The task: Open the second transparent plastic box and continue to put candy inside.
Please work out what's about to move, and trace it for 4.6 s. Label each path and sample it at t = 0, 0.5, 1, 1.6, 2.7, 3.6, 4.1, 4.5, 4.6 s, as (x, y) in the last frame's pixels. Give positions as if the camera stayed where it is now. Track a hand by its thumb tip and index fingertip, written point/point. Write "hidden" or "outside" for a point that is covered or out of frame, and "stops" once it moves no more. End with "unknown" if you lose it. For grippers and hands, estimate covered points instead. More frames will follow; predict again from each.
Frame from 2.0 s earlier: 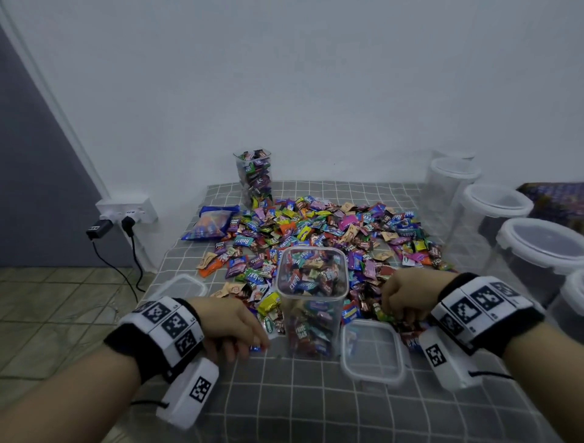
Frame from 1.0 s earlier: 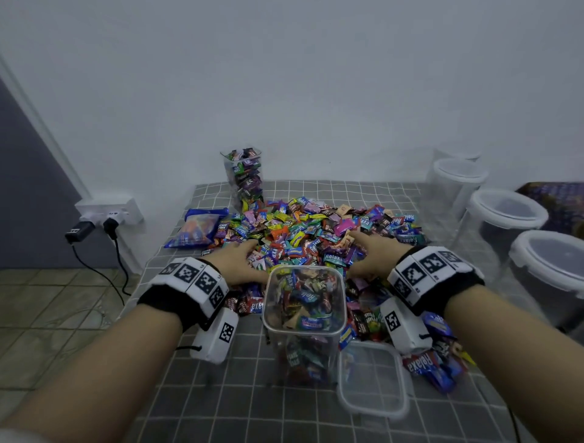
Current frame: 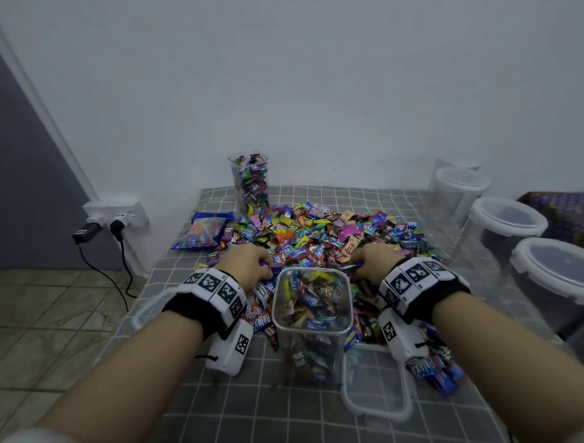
handful of candies with purple wrapper: (266, 263) (266, 247) (262, 247) (258, 251) (336, 298) hidden hidden hidden hidden
handful of candies with purple and teal wrappers: (354, 265) (363, 246) (350, 240) (320, 282) hidden hidden hidden hidden hidden
left hand: (274, 271)/(272, 266) (267, 255)/(270, 251) (261, 251)/(264, 247) (262, 256)/(265, 252) (330, 299)/(346, 284) (248, 256)/(257, 254) (267, 301)/(255, 257) (262, 290)/(260, 282) (261, 290)/(257, 281)
right hand: (353, 273)/(350, 266) (357, 256)/(354, 258) (338, 247)/(330, 249) (305, 285)/(299, 249) (313, 339)/(312, 263) (340, 264)/(331, 261) (350, 311)/(344, 256) (340, 302)/(339, 291) (341, 295)/(342, 283)

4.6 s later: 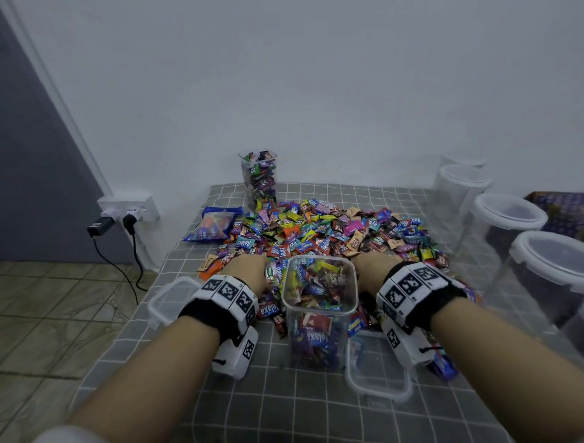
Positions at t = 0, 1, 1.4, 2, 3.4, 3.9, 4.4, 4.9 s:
handful of mixed wrapped candies: hidden (271, 250) (280, 245) (282, 239) hidden hidden hidden hidden
handful of candies with pink wrapper: hidden (356, 234) (335, 240) hidden hidden hidden hidden hidden
left hand: (269, 280)/(265, 272) (272, 257)/(268, 262) (281, 255)/(277, 259) (285, 249)/(281, 250) (313, 243)/(317, 242) (270, 235)/(274, 237) (278, 265)/(261, 249) (282, 281)/(283, 268)
right hand: (345, 286)/(347, 275) (354, 242)/(346, 242) (326, 246)/(311, 243) (315, 274)/(316, 218) (323, 327)/(325, 255) (341, 253)/(338, 254) (369, 265)/(388, 250) (351, 291)/(350, 278)

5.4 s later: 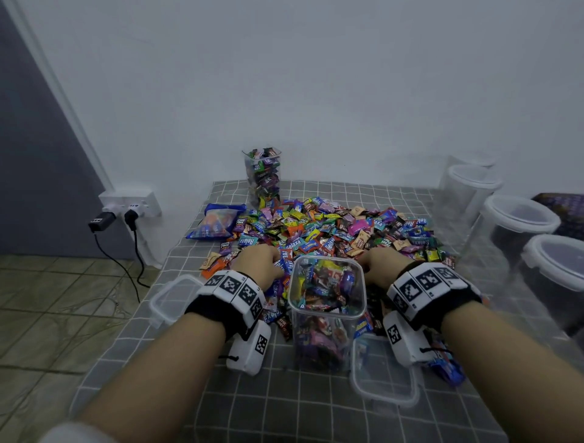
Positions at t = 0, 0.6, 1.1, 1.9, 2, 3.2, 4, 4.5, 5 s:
handful of candies with blue wrapper: (278, 264) (278, 229) (286, 224) (289, 232) (296, 234) hidden hidden hidden hidden
handful of candies with maroon wrapper: (363, 265) (367, 246) (328, 252) hidden hidden hidden hidden hidden hidden
left hand: (281, 268)/(271, 268) (286, 233)/(279, 230) (296, 227)/(293, 226) (302, 236)/(297, 232) (309, 237)/(303, 233) (292, 232)/(298, 225) (293, 301)/(292, 246) (290, 279)/(282, 280) (280, 277)/(270, 280)
right hand: (359, 277)/(354, 277) (363, 249)/(365, 248) (322, 250)/(320, 252) (321, 290)/(325, 242) (318, 318)/(330, 242) (342, 276)/(335, 259) (341, 300)/(330, 259) (341, 284)/(339, 281) (352, 270)/(349, 272)

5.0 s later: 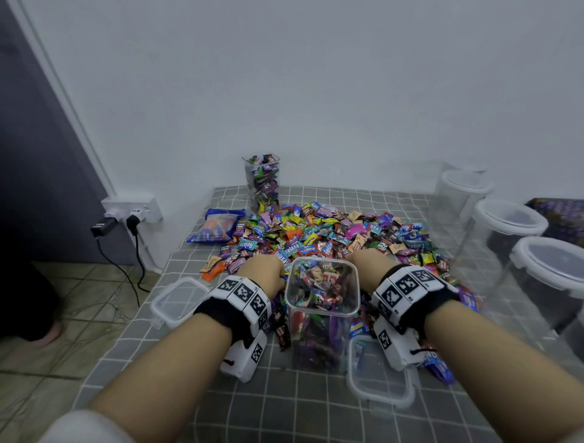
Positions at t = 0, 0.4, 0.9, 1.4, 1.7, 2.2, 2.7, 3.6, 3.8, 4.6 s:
handful of candies with teal wrapper: hidden (281, 260) (285, 239) (290, 230) (297, 235) (330, 256) hidden hidden hidden hidden
handful of candies with dark red wrapper: hidden (352, 254) (357, 226) (328, 273) hidden hidden hidden hidden hidden hidden
left hand: (279, 279)/(269, 282) (287, 268)/(271, 277) (285, 252)/(274, 266) (298, 243)/(277, 250) (296, 246)/(283, 254) (323, 262)/(322, 247) (293, 241)/(298, 236) (276, 300)/(258, 264) (275, 302)/(268, 286) (268, 273)/(265, 274)
right hand: (348, 272)/(346, 275) (347, 258)/(345, 259) (341, 227)/(338, 229) (311, 275)/(308, 271) (314, 300)/(324, 236) (321, 322)/(328, 260) (330, 307)/(330, 257) (339, 302)/(345, 283) (345, 295)/(346, 287) (356, 277)/(350, 268)

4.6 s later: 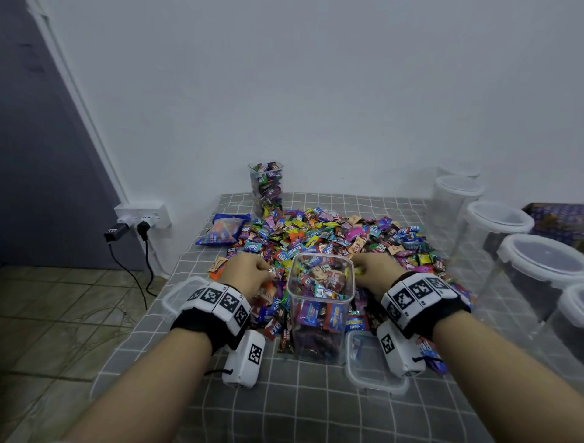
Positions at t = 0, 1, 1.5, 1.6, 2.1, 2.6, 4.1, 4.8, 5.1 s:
handful of candies with orange wrapper: (271, 275) (276, 248) (282, 238) (282, 237) (313, 244) (318, 323) stops
handful of candies with yellow wrapper: (359, 270) (340, 227) (326, 264) hidden hidden hidden hidden hidden hidden
handful of candies with black wrapper: hidden hidden hidden hidden hidden hidden hidden (274, 291) (276, 276)
handful of candies with red and blue wrappers: hidden hidden hidden hidden hidden hidden hidden (360, 276) (364, 256)
left hand: (271, 271)/(269, 273) (281, 242)/(278, 239) (286, 235)/(283, 231) (286, 232)/(285, 228) (321, 232)/(321, 226) (330, 254)/(335, 243) (281, 312)/(283, 295) (271, 292)/(267, 292) (272, 278)/(269, 281)
right hand: (355, 275)/(349, 267) (333, 230)/(327, 221) (319, 255)/(305, 238) (321, 260)/(306, 227) (324, 307)/(319, 248) (322, 309)/(316, 258) (348, 317)/(342, 289) (355, 284)/(349, 275) (355, 264)/(356, 259)

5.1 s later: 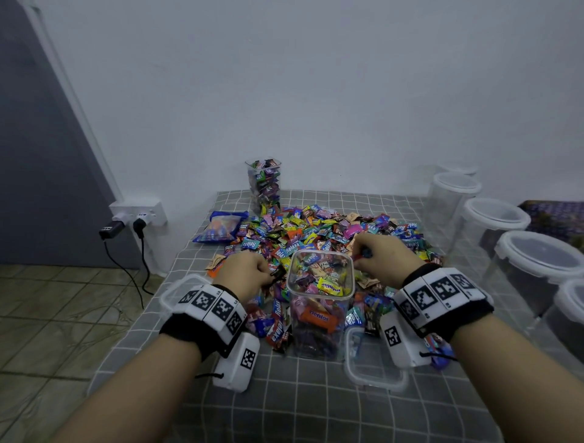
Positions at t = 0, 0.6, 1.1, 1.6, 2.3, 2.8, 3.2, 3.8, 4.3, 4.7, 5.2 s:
clear square plastic lid: (372, 360) (372, 360) (372, 360) (372, 360) (372, 360) (358, 365) (372, 327) (300, 234) (192, 261) (193, 288) (201, 294)
handful of candies with black wrapper: (275, 273) (282, 241) (293, 218) (326, 256) hidden hidden hidden hidden hidden hidden hidden
handful of candies with red and blue wrappers: (363, 253) (328, 241) hidden hidden hidden hidden hidden hidden hidden hidden hidden
left hand: (271, 275)/(268, 278) (279, 245)/(277, 246) (289, 224)/(287, 226) (320, 255)/(322, 252) (319, 312)/(322, 262) (315, 311)/(320, 262) (324, 315)/(321, 254) (330, 240)/(325, 203) (192, 252)/(188, 243) (190, 279)/(176, 291) (200, 271)/(191, 262)
right hand: (354, 260)/(354, 256) (313, 244)/(312, 239) (315, 253)/(318, 229) (319, 301)/(325, 257) (364, 269)/(354, 287) (349, 385)/(344, 322) (354, 338)/(357, 297) (301, 212)/(338, 159) (297, 286)/(314, 219) (314, 301)/(325, 245) (371, 258)/(381, 253)

